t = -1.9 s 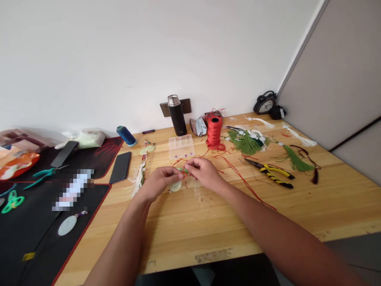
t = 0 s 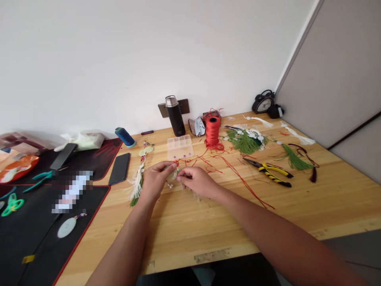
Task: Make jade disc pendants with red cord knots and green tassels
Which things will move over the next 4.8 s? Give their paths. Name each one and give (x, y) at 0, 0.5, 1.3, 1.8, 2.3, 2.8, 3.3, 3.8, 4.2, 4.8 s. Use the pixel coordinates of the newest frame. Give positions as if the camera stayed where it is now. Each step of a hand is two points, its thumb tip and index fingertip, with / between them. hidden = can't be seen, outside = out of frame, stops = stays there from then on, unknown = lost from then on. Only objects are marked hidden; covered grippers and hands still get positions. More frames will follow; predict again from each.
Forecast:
left hand: (179, 164)/(176, 164) (176, 162)/(174, 163) (171, 160)/(169, 162) (172, 161)/(168, 163) (173, 162)/(170, 164) (171, 163)/(169, 162) (176, 165)/(173, 164) (178, 165)/(175, 166) (178, 164)/(177, 165) (180, 165)/(179, 165)
right hand: (177, 178)/(178, 182) (177, 178)/(180, 183) (176, 177)/(179, 182) (175, 185)/(172, 185) (179, 180)/(174, 174) (180, 177)/(174, 176) (180, 177)/(176, 177) (179, 177)/(177, 179) (181, 173)/(182, 174) (181, 170)/(183, 173)

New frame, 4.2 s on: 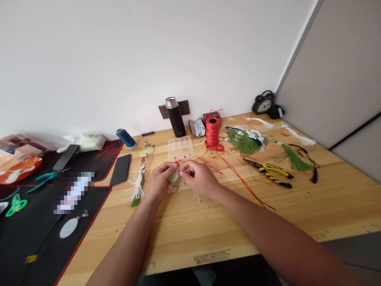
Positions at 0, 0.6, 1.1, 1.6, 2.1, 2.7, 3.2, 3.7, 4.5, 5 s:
pale jade disc pendant with red cord: (174, 176) (177, 174) (179, 175) (179, 175) (178, 175) (177, 175) (173, 178) (174, 184) (177, 184) (179, 184)
left hand: (178, 165)/(177, 166) (180, 166)/(179, 166) (182, 167)/(181, 167) (182, 167)/(181, 167) (182, 168)/(181, 168) (180, 167)/(180, 167) (179, 165)/(177, 168) (183, 172)/(181, 176) stops
right hand: (181, 174)/(182, 175) (181, 171)/(183, 174) (181, 169)/(184, 171) (180, 168)/(184, 170) (181, 168)/(183, 170) (184, 163)/(180, 169) (185, 161)/(182, 163) (185, 167)/(178, 163) (185, 166)/(180, 167) (186, 168)/(180, 168)

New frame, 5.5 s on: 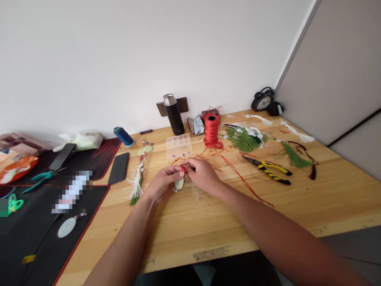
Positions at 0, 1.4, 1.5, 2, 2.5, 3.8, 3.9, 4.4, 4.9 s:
pale jade disc pendant with red cord: (179, 183) (171, 175) (171, 175) (173, 176) (175, 176) (174, 177) (173, 176) (173, 175) (171, 173)
left hand: (185, 173)/(183, 173) (176, 163)/(175, 167) (177, 163)/(175, 167) (179, 164)/(179, 166) (181, 165)/(180, 168) (181, 165)/(180, 167) (179, 163)/(179, 166) (178, 163)/(177, 165) (174, 161)/(173, 163)
right hand: (184, 167)/(179, 167) (185, 162)/(182, 162) (185, 160)/(184, 161) (182, 163)/(181, 164) (181, 165)/(182, 167) (182, 164)/(184, 166) (182, 163)/(183, 166) (179, 169)/(181, 172) (177, 175)/(180, 179)

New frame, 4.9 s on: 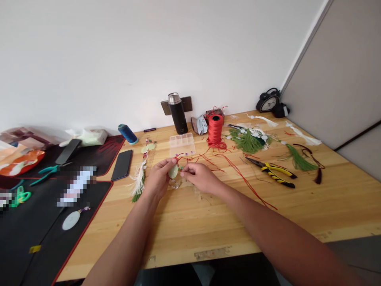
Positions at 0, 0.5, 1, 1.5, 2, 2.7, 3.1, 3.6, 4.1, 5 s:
pale jade disc pendant with red cord: (173, 172) (171, 170) (171, 171) (171, 170) (172, 170) (178, 175) (179, 176) (178, 175) (179, 177) (181, 178)
left hand: (177, 160)/(176, 161) (175, 158)/(174, 160) (175, 159)/(173, 161) (176, 159)/(174, 161) (177, 159)/(175, 161) (184, 164)/(183, 167) (184, 164)/(183, 167) (185, 164)/(183, 166) (185, 165)/(184, 167) (187, 167)/(186, 165)
right hand: (180, 174)/(182, 178) (180, 178)/(181, 181) (179, 181)/(180, 183) (178, 181)/(180, 183) (180, 177)/(181, 181) (183, 163)/(186, 165) (183, 165)/(187, 168) (184, 165)/(186, 168) (185, 160)/(187, 165) (185, 160)/(188, 165)

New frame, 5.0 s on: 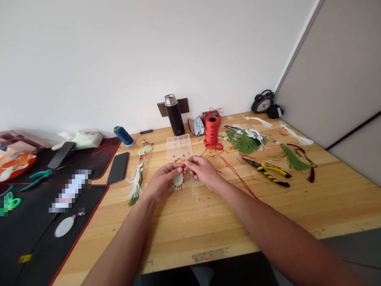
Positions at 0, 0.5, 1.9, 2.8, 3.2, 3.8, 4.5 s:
pale jade disc pendant with red cord: (178, 180) (178, 181) (184, 187) (178, 178) (179, 179) (175, 178) (171, 177)
left hand: (184, 168)/(183, 167) (186, 174)/(184, 169) (192, 176)/(193, 178) (179, 163)/(180, 166) (180, 162)/(179, 167) (179, 162)/(177, 167) (176, 162)/(174, 167)
right hand: (183, 161)/(186, 166) (183, 161)/(186, 167) (190, 152)/(192, 159) (186, 156)/(188, 159) (179, 171)/(180, 170) (180, 171)/(181, 175) (179, 176)/(181, 179)

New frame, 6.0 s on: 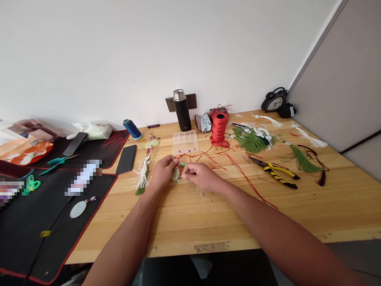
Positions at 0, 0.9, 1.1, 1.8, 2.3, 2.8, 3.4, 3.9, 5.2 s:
pale jade disc pendant with red cord: (176, 173) (174, 172) (173, 173) (174, 175) (177, 176) (176, 176) (170, 166) (173, 168) (173, 171)
left hand: (180, 159)/(177, 164) (173, 153)/(172, 159) (171, 152)/(170, 158) (172, 153)/(170, 159) (173, 155)/(170, 159) (181, 178)/(178, 172) (174, 157)/(172, 161) (180, 162)/(179, 164) (180, 164)/(179, 166)
right hand: (182, 177)/(184, 179) (183, 176)/(183, 177) (183, 177)/(184, 179) (183, 179)/(183, 181) (182, 175)/(184, 177) (184, 175)/(185, 176) (192, 154)/(193, 158) (189, 153)/(187, 156) (183, 169)/(186, 175)

